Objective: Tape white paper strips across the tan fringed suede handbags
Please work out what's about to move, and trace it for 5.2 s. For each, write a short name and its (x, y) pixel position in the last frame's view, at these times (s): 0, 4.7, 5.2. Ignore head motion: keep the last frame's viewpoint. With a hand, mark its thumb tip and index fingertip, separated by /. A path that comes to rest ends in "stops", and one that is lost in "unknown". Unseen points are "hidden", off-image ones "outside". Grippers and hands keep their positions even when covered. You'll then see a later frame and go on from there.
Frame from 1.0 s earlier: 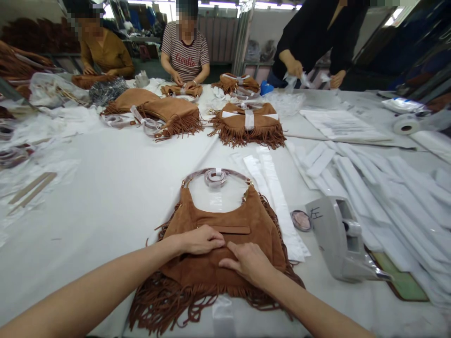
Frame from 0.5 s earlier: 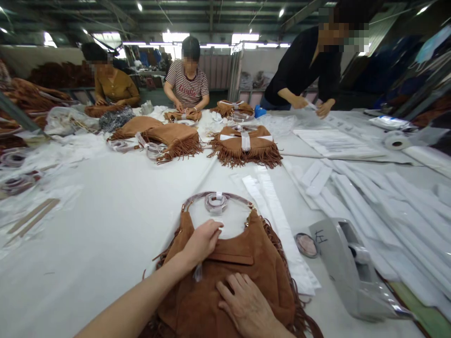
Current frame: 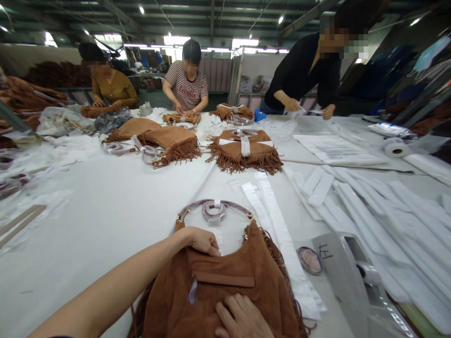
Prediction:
folded white paper strip: hidden (373, 244) (229, 313)
left hand: (218, 258)/(214, 263) (221, 325)/(240, 310) (219, 334)/(236, 310)
right hand: (213, 328)/(219, 308) (405, 287)/(388, 281) (282, 318)/(266, 306)

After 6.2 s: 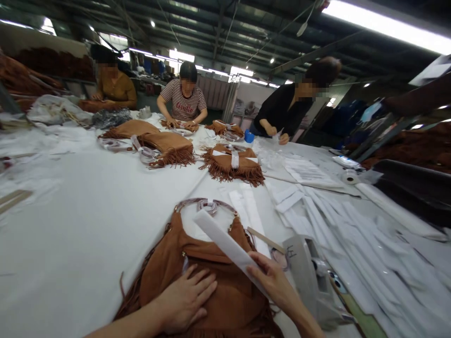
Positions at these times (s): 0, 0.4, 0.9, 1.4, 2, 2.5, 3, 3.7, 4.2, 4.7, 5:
tan fringed suede handbag: (203, 280) (200, 276) (201, 280) (201, 280) (205, 274) (204, 273) (204, 271) (201, 275) (203, 276) (202, 275) (201, 279)
folded white paper strip: (229, 248) (203, 266) (195, 290) (200, 294) (209, 288) (207, 290) (206, 287) (204, 287) (206, 287) (205, 284) (206, 284)
left hand: (202, 312)/(218, 285) (202, 304)/(206, 295) (204, 309)/(208, 300) (199, 297)/(201, 301) (200, 291)/(201, 292) (196, 290)/(193, 284) (195, 282)/(194, 283) (191, 281)/(194, 285) (160, 260)/(160, 253) (147, 258)/(150, 255) (165, 258)/(171, 261)
right hand: (249, 262)/(244, 254) (230, 276)/(224, 270) (229, 296)/(224, 302) (245, 293)/(244, 303) (219, 287)/(218, 286) (211, 282)/(213, 289) (212, 275)/(212, 283) (205, 276)/(204, 285) stops

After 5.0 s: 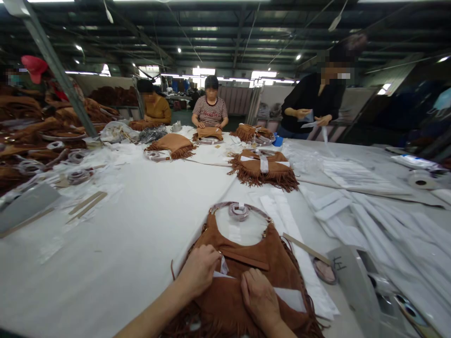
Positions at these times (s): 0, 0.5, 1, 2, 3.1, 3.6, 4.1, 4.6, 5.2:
long translucent paper band: (235, 233) (235, 233) (235, 233) (235, 233) (246, 223) (243, 265) (245, 279) (255, 234) (247, 225)
left hand: (211, 253)/(215, 257) (183, 277)/(184, 281) (230, 292)/(233, 281) (234, 286)/(235, 282) unknown
right hand: (246, 276)/(245, 285) (247, 276)/(246, 285) (248, 279)/(246, 288) (259, 261)/(262, 268) (249, 211)/(252, 216) (253, 283)/(245, 281) (260, 311)/(246, 304) (262, 225)/(261, 230) (250, 210)/(253, 215)

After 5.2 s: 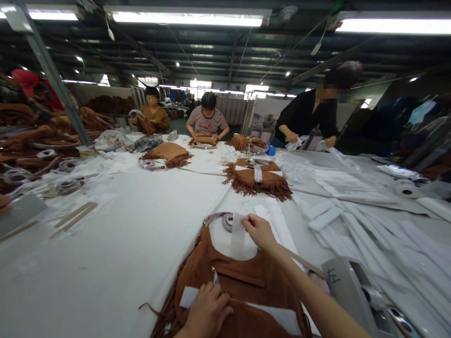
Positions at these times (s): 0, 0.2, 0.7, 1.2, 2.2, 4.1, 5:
long translucent paper band: (238, 236) (236, 262) (237, 299) (237, 283) (234, 285) (235, 303) (236, 292)
left hand: (227, 303)/(227, 303) (227, 303)/(226, 304) (224, 303)/(224, 304) (238, 334)/(247, 311) outside/(242, 318) outside (226, 331)/(229, 337)
right hand: (242, 220)/(244, 225) (246, 269)/(240, 268) outside/(236, 332) (248, 309)/(238, 299) outside/(235, 316) unknown

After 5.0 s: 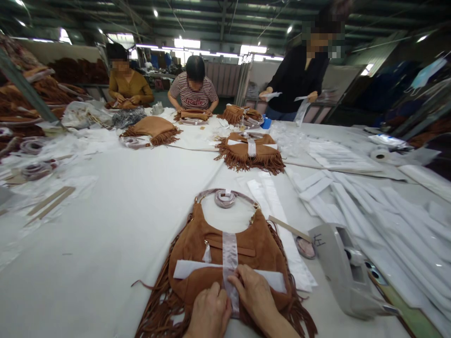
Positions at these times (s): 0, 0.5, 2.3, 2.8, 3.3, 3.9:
piece of clear tape: hidden hidden (404, 307) outside outside (251, 319)
left hand: (220, 297)/(223, 301) outside/(238, 297) unknown
right hand: (233, 275)/(236, 281) (234, 272)/(238, 281) (412, 317)/(401, 316) outside outside (257, 323)/(254, 330)

